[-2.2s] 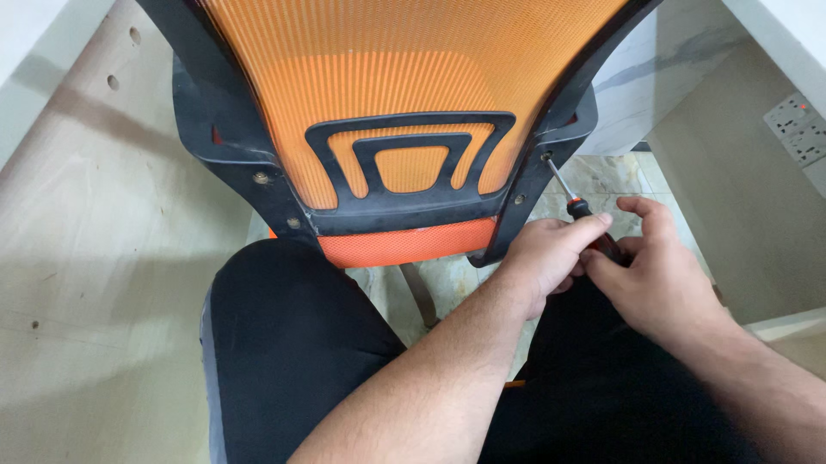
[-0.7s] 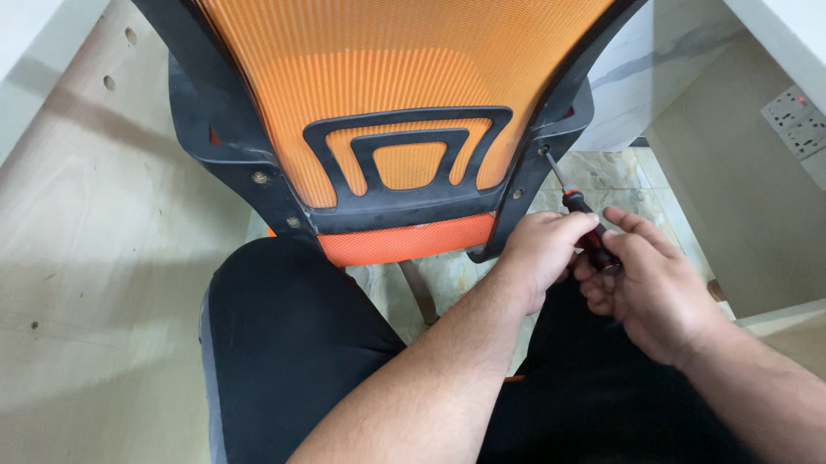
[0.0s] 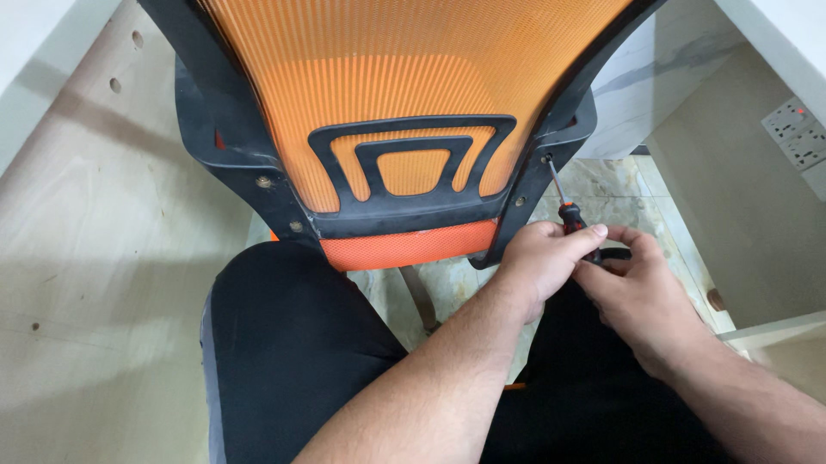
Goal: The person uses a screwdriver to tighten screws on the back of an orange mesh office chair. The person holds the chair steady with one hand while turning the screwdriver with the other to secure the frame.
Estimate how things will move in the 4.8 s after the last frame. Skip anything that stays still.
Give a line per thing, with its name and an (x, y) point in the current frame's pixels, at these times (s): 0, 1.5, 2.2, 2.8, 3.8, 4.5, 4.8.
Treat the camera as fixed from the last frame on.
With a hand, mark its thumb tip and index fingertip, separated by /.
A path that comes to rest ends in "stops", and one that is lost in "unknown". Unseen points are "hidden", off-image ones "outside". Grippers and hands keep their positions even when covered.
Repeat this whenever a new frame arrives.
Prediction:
right hand: (582, 264)/(606, 243) (594, 245)/(590, 229) (595, 271)/(620, 240) (600, 240)/(584, 246) (596, 242)/(597, 227) (596, 245)/(596, 237) (586, 247)/(595, 232)

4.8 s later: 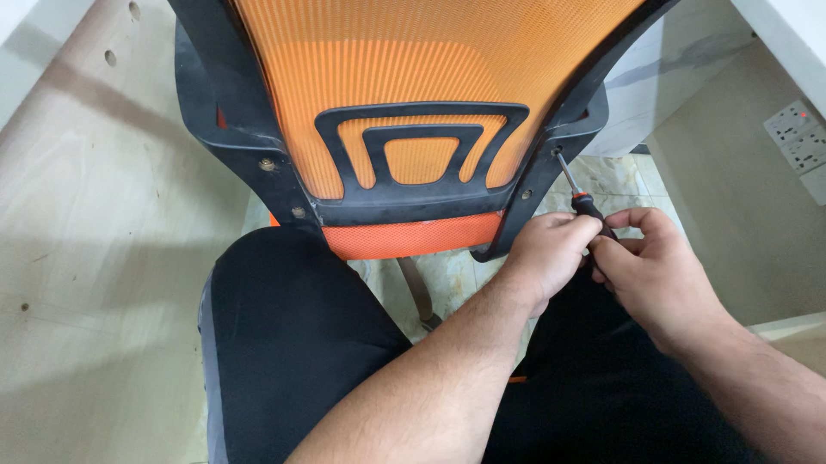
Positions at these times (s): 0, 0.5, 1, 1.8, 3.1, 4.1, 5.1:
left hand: (595, 227)/(604, 245) (604, 222)/(600, 235) (600, 225)/(586, 227) (600, 208)/(599, 225) (607, 210)/(606, 231) (615, 211)/(613, 234) (602, 208)/(595, 233)
right hand: (594, 242)/(602, 227) (605, 244)/(615, 237) (596, 259)/(607, 243) (613, 224)/(593, 244) (589, 255)/(608, 247) (598, 252)/(632, 227) (603, 254)/(611, 235)

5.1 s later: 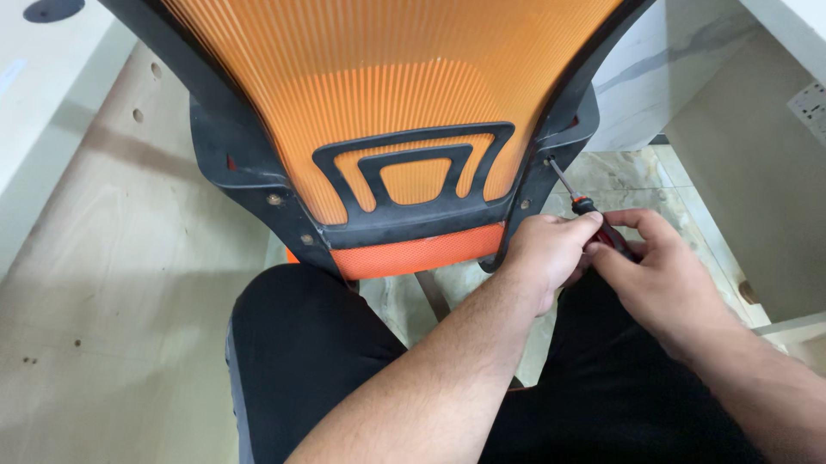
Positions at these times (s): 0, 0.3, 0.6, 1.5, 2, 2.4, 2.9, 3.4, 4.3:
right hand: (604, 257)/(612, 238) (613, 233)/(597, 239) (606, 232)/(592, 241) (595, 250)/(614, 219) (603, 253)/(618, 233) (598, 247)/(617, 211) (593, 256)/(615, 230) (605, 242)/(615, 213) (605, 247)/(618, 224)

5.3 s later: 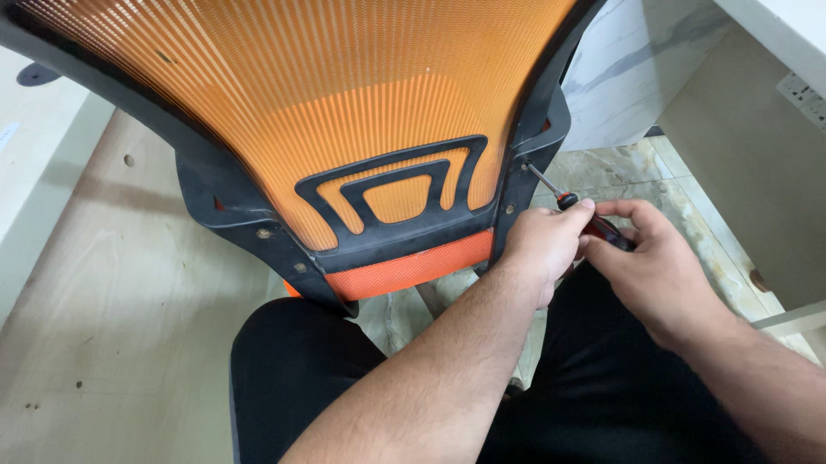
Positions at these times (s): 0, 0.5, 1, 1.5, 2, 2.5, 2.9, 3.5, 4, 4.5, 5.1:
right hand: (593, 250)/(599, 224) (605, 214)/(594, 226) (599, 223)/(590, 228) (588, 244)/(604, 212) (590, 234)/(594, 218) (580, 246)/(586, 224) (592, 253)/(596, 231) (601, 213)/(589, 214) (611, 222)/(600, 231) (609, 216)/(591, 232) (596, 246)/(594, 235)

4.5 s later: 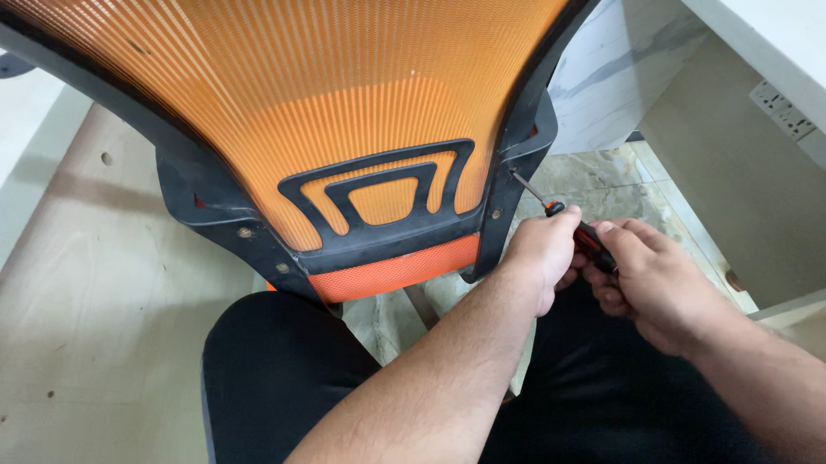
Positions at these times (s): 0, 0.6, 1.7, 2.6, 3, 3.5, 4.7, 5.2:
left hand: (575, 205)/(591, 234) (569, 206)/(584, 238) (576, 206)/(577, 237) (577, 208)/(581, 237) (573, 215)/(581, 236) (570, 217)/(577, 237) (564, 215)/(574, 241) (566, 213)/(571, 243)
right hand: (594, 217)/(577, 233) (582, 247)/(580, 237) (580, 260)/(591, 227) (578, 260)/(589, 235) (589, 267)/(596, 229) (574, 259)/(599, 231) (576, 275)/(588, 237) (574, 272)/(582, 235)

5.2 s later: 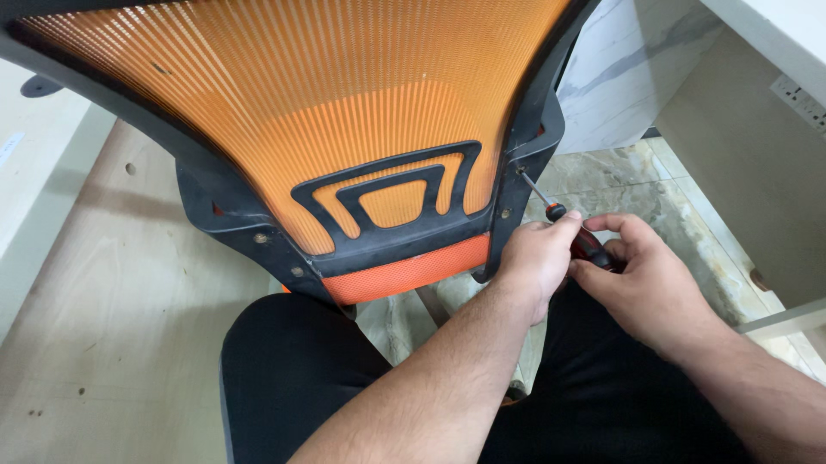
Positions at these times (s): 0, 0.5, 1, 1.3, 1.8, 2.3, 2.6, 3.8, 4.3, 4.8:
right hand: (583, 272)/(591, 235) (582, 254)/(587, 233) (597, 235)/(589, 230) (584, 266)/(601, 234) (601, 250)/(592, 244) (596, 240)/(579, 241) (580, 252)/(586, 237) (587, 264)/(596, 236) (588, 270)/(603, 240) (580, 263)/(589, 240)

